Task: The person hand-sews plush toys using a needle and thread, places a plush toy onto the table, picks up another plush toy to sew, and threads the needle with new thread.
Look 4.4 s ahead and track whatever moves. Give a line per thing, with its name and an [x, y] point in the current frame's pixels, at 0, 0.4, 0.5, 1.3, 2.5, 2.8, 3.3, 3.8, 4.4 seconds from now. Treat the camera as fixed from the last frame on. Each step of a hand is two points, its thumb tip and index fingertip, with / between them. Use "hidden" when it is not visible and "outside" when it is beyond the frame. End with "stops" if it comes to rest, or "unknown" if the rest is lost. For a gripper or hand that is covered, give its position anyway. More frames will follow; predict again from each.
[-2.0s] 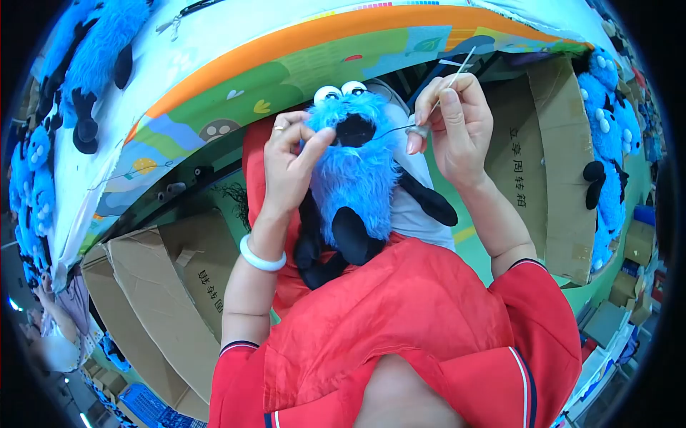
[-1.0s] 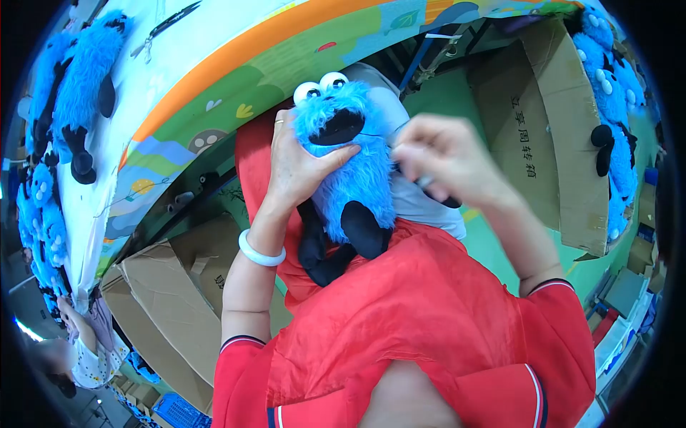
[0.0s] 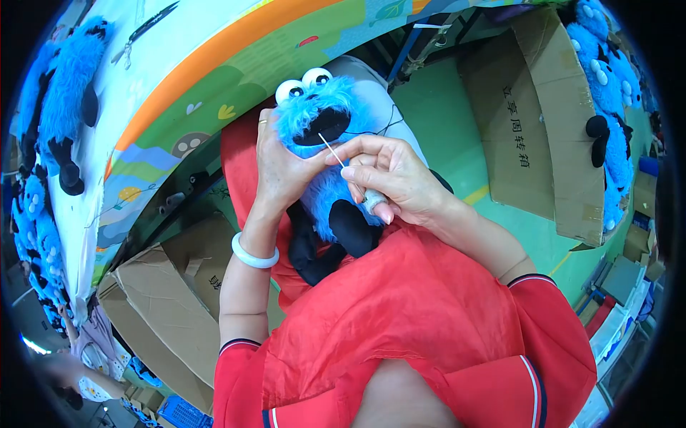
blue furry plush toy: [331, 169] [330, 171] [330, 171] [330, 193] [348, 176] stops
long needle with black thread: [333, 152] [331, 150] [330, 149] [344, 199] [333, 89] [340, 81] [352, 67] [361, 73] [373, 81]
right hand: [347, 173]/[332, 164] [346, 172]/[332, 163] [345, 172]/[330, 163] [354, 211]/[350, 200] [379, 111]/[382, 103] [348, 95]/[350, 97] [348, 95]/[351, 100] outside [397, 59]/[394, 59]

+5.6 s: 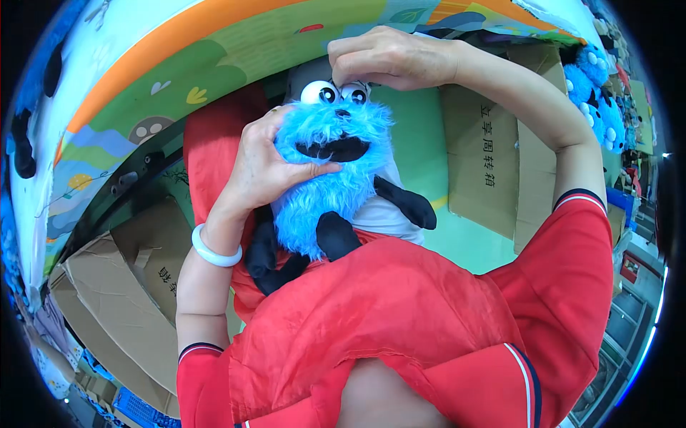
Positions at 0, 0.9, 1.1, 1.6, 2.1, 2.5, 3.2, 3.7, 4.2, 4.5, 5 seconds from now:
blue furry plush toy: [327, 182] [328, 182] [328, 181] [317, 177] [300, 185] [303, 182] [304, 180] [299, 173] [304, 171] [296, 170] [292, 163]
long needle with black thread: [340, 90] hidden hidden hidden hidden hidden hidden hidden hidden hidden [300, 141]
left hand: [334, 169]/[319, 127] [337, 163]/[323, 135] [336, 162]/[323, 132] [323, 155]/[309, 123] [304, 146]/[285, 113] [307, 149]/[287, 110] [310, 150]/[281, 115] [293, 129]/[270, 102] [296, 110]/[294, 104] [261, 101]/[259, 101] [199, 92]/[204, 102]
right hand: [352, 81]/[351, 84] [353, 86]/[356, 83] [351, 94]/[355, 90] [335, 92]/[337, 89] [301, 165]/[313, 164] [310, 141]/[309, 138] [308, 108]/[311, 123] [554, 181]/[570, 210] [607, 301]/[611, 306] unknown

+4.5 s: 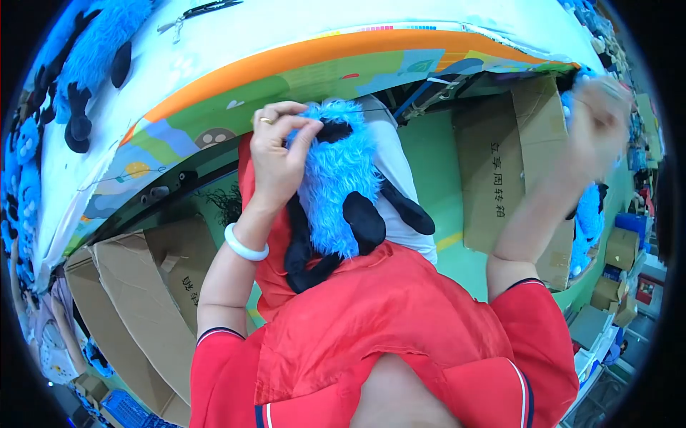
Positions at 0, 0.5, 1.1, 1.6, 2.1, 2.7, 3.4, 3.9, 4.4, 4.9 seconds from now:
long needle with black thread: [609, 90] [342, 159] [437, 120] [483, 104] [429, 107] [319, 127] [600, 102] hidden hidden hidden
black thread snips: [204, 10] [204, 10] [204, 10] [204, 10] [204, 10] [204, 10] [204, 10] [204, 10] outside [309, 133]
left hand: [315, 127]/[313, 127] [274, 112]/[277, 120] [279, 116]/[280, 119] [299, 142]/[295, 134] [315, 132]/[311, 119] [274, 95]/[280, 100] [318, 134]/[321, 129] [253, 73]/[256, 64] [185, 4]/[193, 2] [304, 140]/[290, 135]
right hand: [620, 100]/[623, 104] [369, 151]/[366, 149] [370, 115]/[369, 112] [484, 107]/[482, 104] [615, 142]/[615, 141] [326, 144]/[325, 142] [581, 124]/[574, 120] [647, 204]/[643, 204] unknown

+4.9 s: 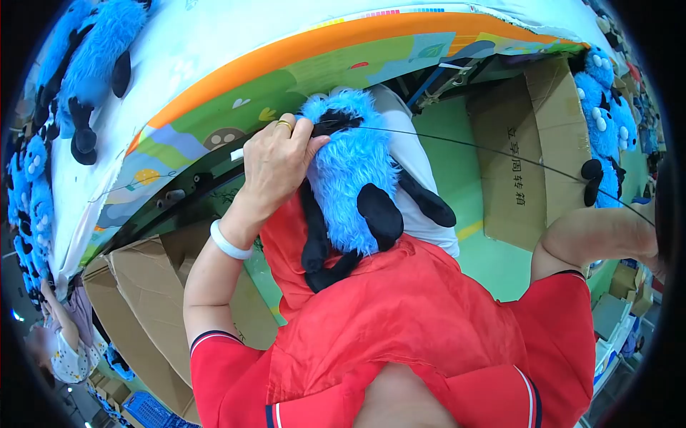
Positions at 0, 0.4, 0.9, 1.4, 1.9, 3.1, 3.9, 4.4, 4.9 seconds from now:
blue furry plush toy: [352, 173] [352, 173] [352, 173] [352, 173] [354, 153] [63, 58] [57, 56] stops
black thread snips: [322, 127] [320, 131] [313, 113] [253, 4] outside stops
left hand: [316, 135]/[301, 130] [315, 137]/[297, 139] [321, 123]/[300, 122] [258, 8]/[237, 10] [360, 202]/[312, 164] [87, 75]/[74, 63] outside outside outside

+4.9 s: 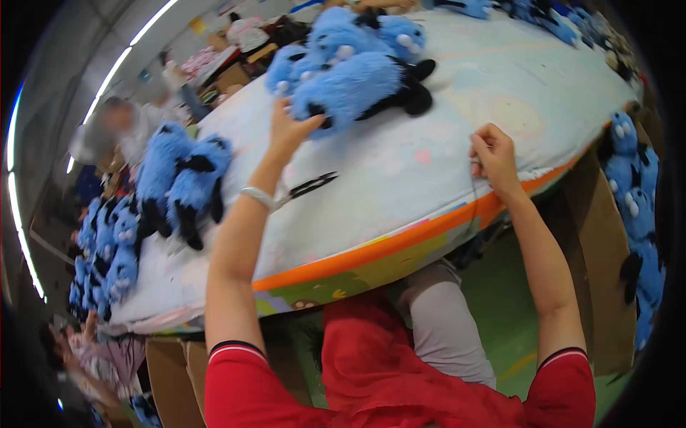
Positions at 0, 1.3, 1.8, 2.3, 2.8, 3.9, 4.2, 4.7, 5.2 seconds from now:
blue furry plush toy: [348, 89] [389, 345] [391, 351] [394, 344] [392, 347] [394, 355] [402, 357] [403, 363] [409, 365]
long needle with black thread: [473, 131] hidden hidden [423, 337] [399, 340] [411, 362] [419, 367] hidden hidden
left hand: [319, 118]/[295, 102] [378, 320]/[355, 293] [384, 335]/[374, 307] [397, 332]/[382, 304] [396, 337]/[382, 309] [389, 339]/[382, 323] [390, 323]/[392, 337] [386, 328]/[396, 342] [394, 330]/[399, 347]
right hand: [474, 140]/[477, 146] [415, 325]/[414, 323] [408, 349]/[410, 351] [423, 353]/[422, 351] [407, 355]/[399, 349] [414, 367]/[415, 363] [419, 373]/[423, 370] [421, 370]/[429, 361] [426, 377]/[435, 367]

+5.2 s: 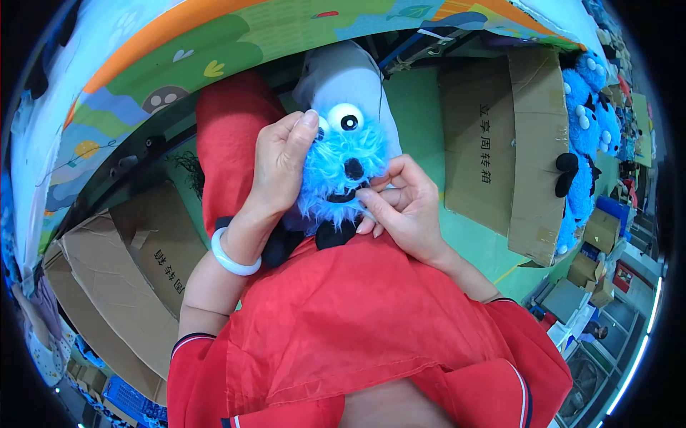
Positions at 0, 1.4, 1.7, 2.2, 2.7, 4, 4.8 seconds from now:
blue furry plush toy: [339, 177] [330, 153] [328, 152] [330, 156] [332, 157] [337, 165] [316, 183]
long needle with black thread: hidden [351, 53] [360, 56] [374, 61] [351, 64] hidden hidden
left hand: [309, 113]/[316, 146] [340, 159]/[318, 100] [343, 156]/[318, 92] [342, 173]/[328, 104] [334, 163]/[322, 104] [336, 153]/[341, 104] [330, 146]/[324, 100]
right hand: [362, 199]/[375, 183] [353, 69]/[355, 72] outside [411, 40]/[408, 38] [368, 35]/[369, 40] [364, 96]/[365, 94] [338, 169]/[344, 169]

